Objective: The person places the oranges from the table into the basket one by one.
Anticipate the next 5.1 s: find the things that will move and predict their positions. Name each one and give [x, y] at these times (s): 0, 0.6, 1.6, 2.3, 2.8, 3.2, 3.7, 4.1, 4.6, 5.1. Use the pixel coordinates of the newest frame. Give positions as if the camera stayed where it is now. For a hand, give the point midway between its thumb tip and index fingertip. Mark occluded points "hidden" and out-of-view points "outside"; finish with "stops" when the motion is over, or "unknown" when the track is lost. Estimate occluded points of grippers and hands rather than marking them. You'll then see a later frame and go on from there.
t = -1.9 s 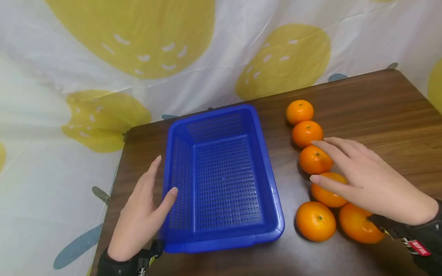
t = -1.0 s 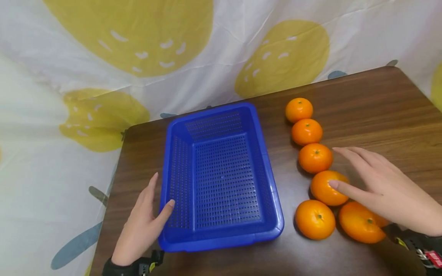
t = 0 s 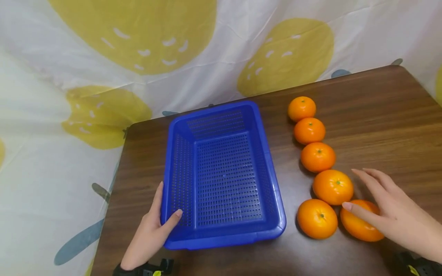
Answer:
orange: [363, 220] [363, 220] [369, 223] [350, 208] [321, 198] [304, 196] [275, 196] [258, 200] [247, 204] [244, 204]
right hand: [337, 181] [338, 195] [343, 207] [324, 199] [298, 192] [282, 188] [256, 192] [241, 196] [231, 199] [230, 201]

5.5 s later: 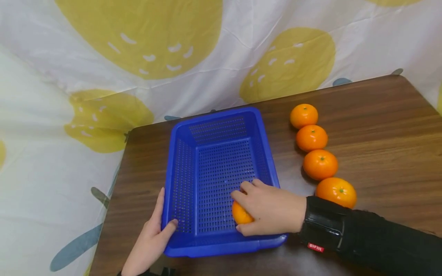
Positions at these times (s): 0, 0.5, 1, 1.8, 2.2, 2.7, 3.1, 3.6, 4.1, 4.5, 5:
right hand: [232, 208] [234, 211] [233, 211] [233, 213] [229, 211] [226, 210] [229, 210] [235, 206] [243, 206] [251, 203] [259, 200]

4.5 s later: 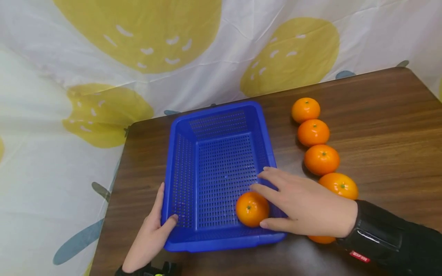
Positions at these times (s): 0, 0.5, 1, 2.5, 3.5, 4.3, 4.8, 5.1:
orange: [323, 225] [323, 225] [323, 225] [323, 225] [319, 223] [316, 220] [315, 209] [313, 202]
right hand: [251, 200] [259, 196] [270, 196] [283, 210] [286, 224] [286, 222] [285, 210] [284, 205]

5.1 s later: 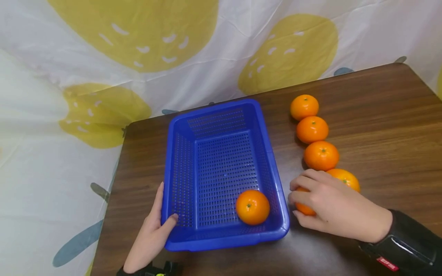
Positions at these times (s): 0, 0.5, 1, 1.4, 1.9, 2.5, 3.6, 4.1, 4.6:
orange: [314, 199] [302, 190] [281, 192] [260, 197] [246, 201] [234, 206] [222, 208] [220, 211] [219, 212]
right hand: [284, 203] [274, 194] [259, 196] [242, 200] [231, 205] [221, 209] [206, 211] [204, 216] [203, 217]

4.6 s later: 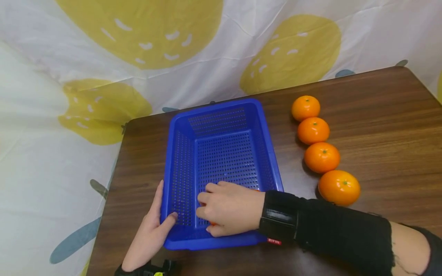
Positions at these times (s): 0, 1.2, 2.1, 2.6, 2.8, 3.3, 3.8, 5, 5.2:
right hand: [203, 216] [200, 219] [203, 216] [201, 215] [200, 215] [196, 215] [193, 215] [189, 207] [190, 205]

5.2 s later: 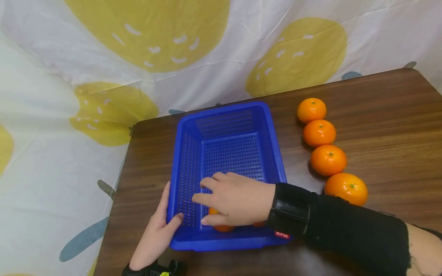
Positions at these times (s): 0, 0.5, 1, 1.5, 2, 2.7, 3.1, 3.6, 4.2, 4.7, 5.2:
right hand: [195, 206] [202, 200] [209, 194] [219, 189] [229, 185] [244, 181] [252, 179] [267, 178] [281, 177] [293, 176] [305, 175]

